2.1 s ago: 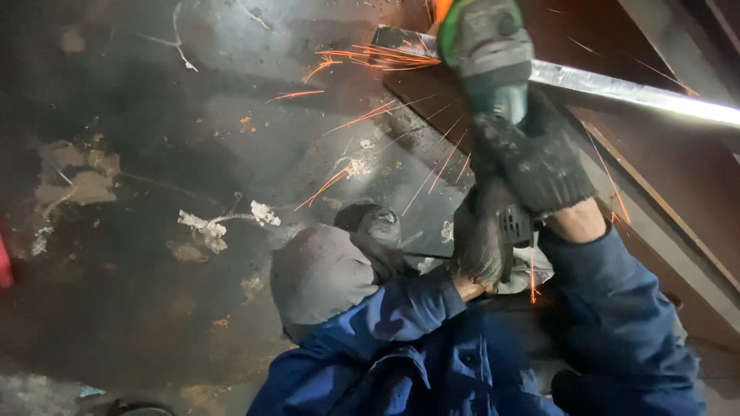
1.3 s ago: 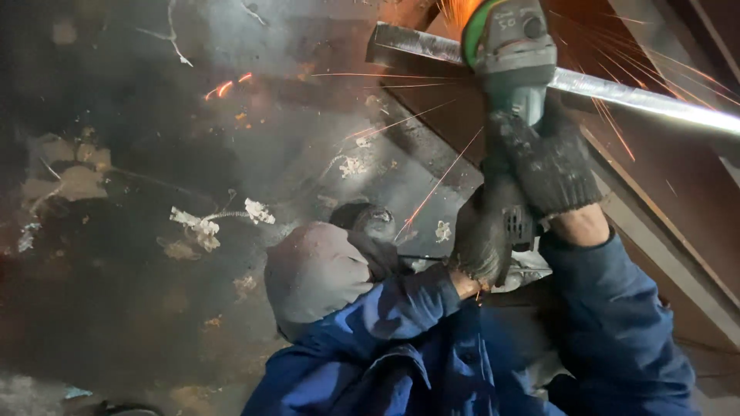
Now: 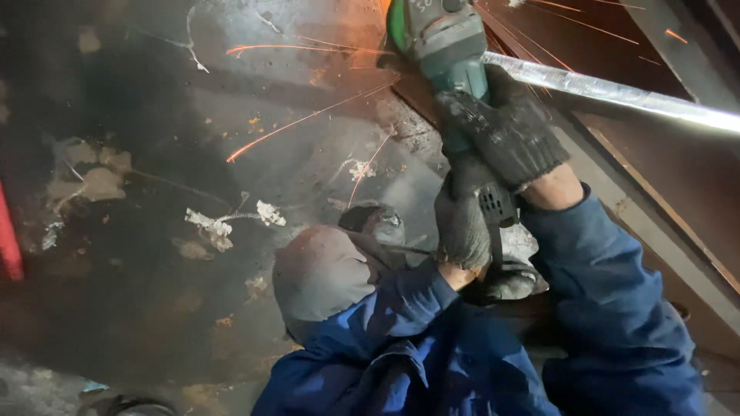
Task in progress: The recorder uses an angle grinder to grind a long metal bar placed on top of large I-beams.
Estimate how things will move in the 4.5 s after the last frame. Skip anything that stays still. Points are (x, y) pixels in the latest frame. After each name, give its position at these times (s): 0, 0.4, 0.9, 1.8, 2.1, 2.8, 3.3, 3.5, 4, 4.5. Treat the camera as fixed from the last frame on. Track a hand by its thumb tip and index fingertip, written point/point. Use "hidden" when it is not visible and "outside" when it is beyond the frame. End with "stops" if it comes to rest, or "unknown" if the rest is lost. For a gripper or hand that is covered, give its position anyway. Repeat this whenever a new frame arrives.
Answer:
angle grinder with green disc: (462, 92) (575, 141) (516, 115) (597, 155) (594, 161) (580, 156) (602, 152) (562, 137) (566, 139) (554, 128)
left hand: (471, 167)/(487, 164) (531, 205)/(560, 218) (494, 196)/(507, 183) (558, 215)/(562, 224) (541, 228)/(553, 224) (541, 235)/(550, 226) (562, 223)/(566, 219) (535, 211)/(540, 204) (541, 211)/(546, 208) (577, 257)/(548, 202)
right hand: (454, 108)/(463, 79) (571, 141)/(559, 138) (505, 128)/(524, 91) (599, 152)/(589, 147) (603, 159)/(597, 145) (590, 157)/(585, 144) (609, 152)/(599, 141) (564, 138)/(558, 121) (567, 143)/(559, 130) (545, 138)/(544, 117)

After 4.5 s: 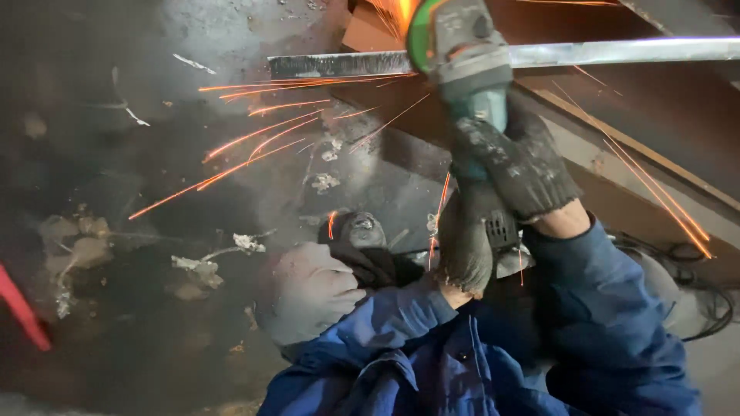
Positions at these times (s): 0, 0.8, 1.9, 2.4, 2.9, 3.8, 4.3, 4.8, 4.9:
angle grinder with green disc: (479, 113) (483, 110) (413, 89) (442, 90) (528, 116) (604, 126) (531, 113) (518, 110) (540, 111)
left hand: (531, 246)/(499, 188) (481, 192)/(490, 180) (431, 174)/(451, 166) (450, 171)/(472, 161) (501, 191)/(521, 188) (559, 198)/(564, 222) (516, 194)/(528, 182) (503, 190)/(526, 193) (516, 194)/(530, 183)
right hand: (464, 131)/(467, 104) (468, 123)/(468, 103) (397, 108)/(404, 84) (420, 106)/(430, 86) (518, 121)/(515, 110) (615, 123)/(601, 118) (532, 124)/(539, 99) (518, 119)/(512, 98) (542, 113)/(534, 103)

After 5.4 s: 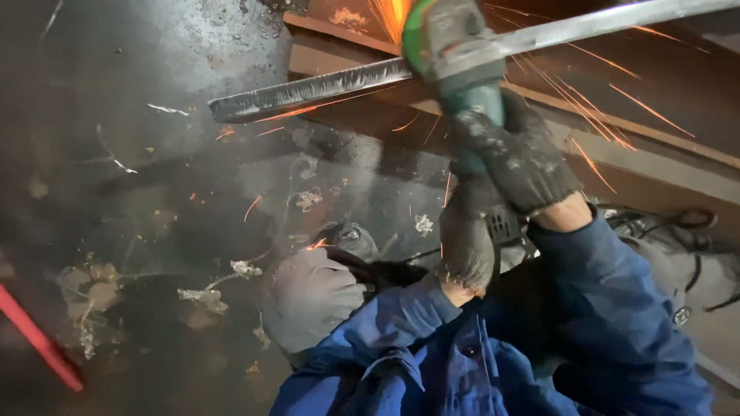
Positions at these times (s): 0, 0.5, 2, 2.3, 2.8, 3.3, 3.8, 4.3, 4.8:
angle grinder with green disc: (475, 109) (437, 103) (424, 113) (556, 118) (469, 127) (487, 129) (457, 134) (450, 128) (431, 125)
left hand: (474, 185)/(492, 173) (509, 223)/(483, 181) (433, 196)/(445, 184) (529, 197)/(548, 201) (522, 233)/(502, 206) (493, 212)/(504, 193) (476, 206)/(489, 192) (489, 211)/(490, 195) (471, 202)/(473, 183)
right hand: (466, 121)/(475, 99) (425, 119)/(430, 96) (400, 132)/(408, 103) (547, 125)/(539, 112) (457, 143)/(452, 120) (477, 140)/(472, 123) (445, 148)/(444, 127) (429, 150)/(427, 141) (408, 145)/(403, 119)

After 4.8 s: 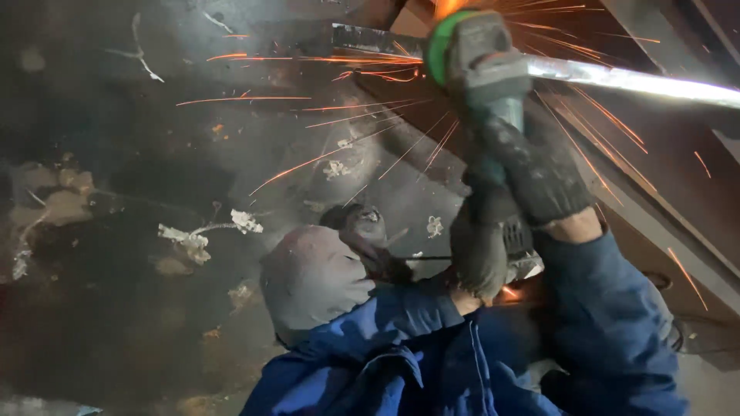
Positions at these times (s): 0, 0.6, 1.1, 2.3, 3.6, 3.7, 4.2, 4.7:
angle grinder with green disc: (497, 122) (479, 112) (490, 123) (499, 100) (564, 145) (599, 150) (586, 139) (676, 151)
left hand: (497, 207)/(499, 191) (484, 207)/(494, 190) (500, 199)/(502, 190) (493, 183)/(502, 175) (538, 215)/(544, 213) (572, 217)/(574, 215) (570, 202)/(576, 209) (636, 212)/(635, 222)
right hand: (503, 125)/(490, 104) (476, 114)/(466, 100) (483, 124)/(476, 99) (491, 101)/(484, 83) (572, 149)/(565, 137) (605, 151)/(586, 149) (588, 143)/(579, 134) (640, 149)/(647, 146)

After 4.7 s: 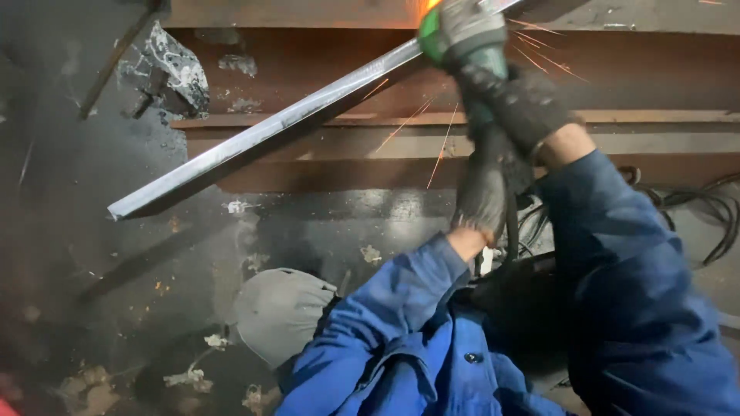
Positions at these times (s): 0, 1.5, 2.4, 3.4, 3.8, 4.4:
angle grinder with green disc: (484, 76) (451, 111) (496, 77) (460, 54) (444, 61) (435, 86)
left hand: (496, 149)/(510, 154) (492, 167)/(515, 157) (511, 152)/(526, 155) (495, 134)/(508, 137) (448, 152)/(468, 155) (498, 157)/(503, 164)
right hand: (443, 100)/(469, 84) (436, 121)/(439, 83) (483, 77)/(502, 64) (443, 64)/(459, 48) (373, 100)/(388, 79) (410, 98)/(429, 80)

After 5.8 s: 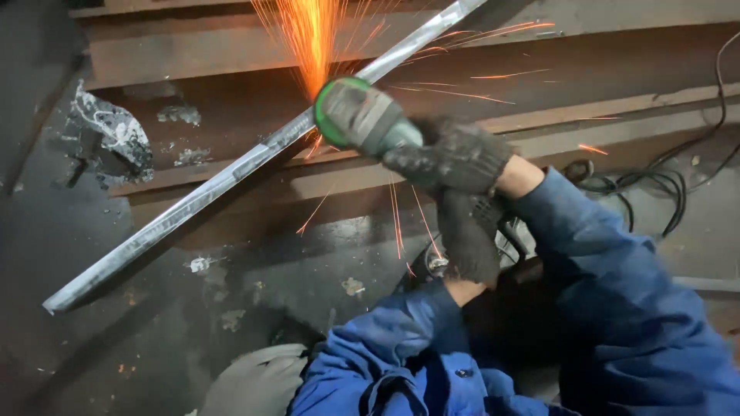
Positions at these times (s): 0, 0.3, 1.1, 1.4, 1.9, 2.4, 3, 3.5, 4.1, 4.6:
angle grinder with green disc: (407, 146) (499, 77) (506, 76) (516, 64) (406, 137) (373, 141) (359, 146) (407, 115) (387, 123) (391, 129)
left hand: (486, 195)/(494, 187) (515, 151)/(518, 145) (527, 147)/(533, 142) (527, 136)/(532, 129) (431, 206)/(445, 193) (424, 192)/(446, 184) (436, 184)/(454, 187) (435, 191)/(441, 176) (438, 186)/(447, 178) (440, 190)/(453, 175)
right hand: (407, 155)/(396, 129) (474, 111)/(483, 92) (490, 92)/(498, 71) (508, 79)/(505, 64) (401, 155)/(395, 124) (357, 152)/(367, 126) (324, 170)/(304, 139) (324, 178)/(329, 151) (334, 177)/(338, 141) (336, 185)/(335, 145)

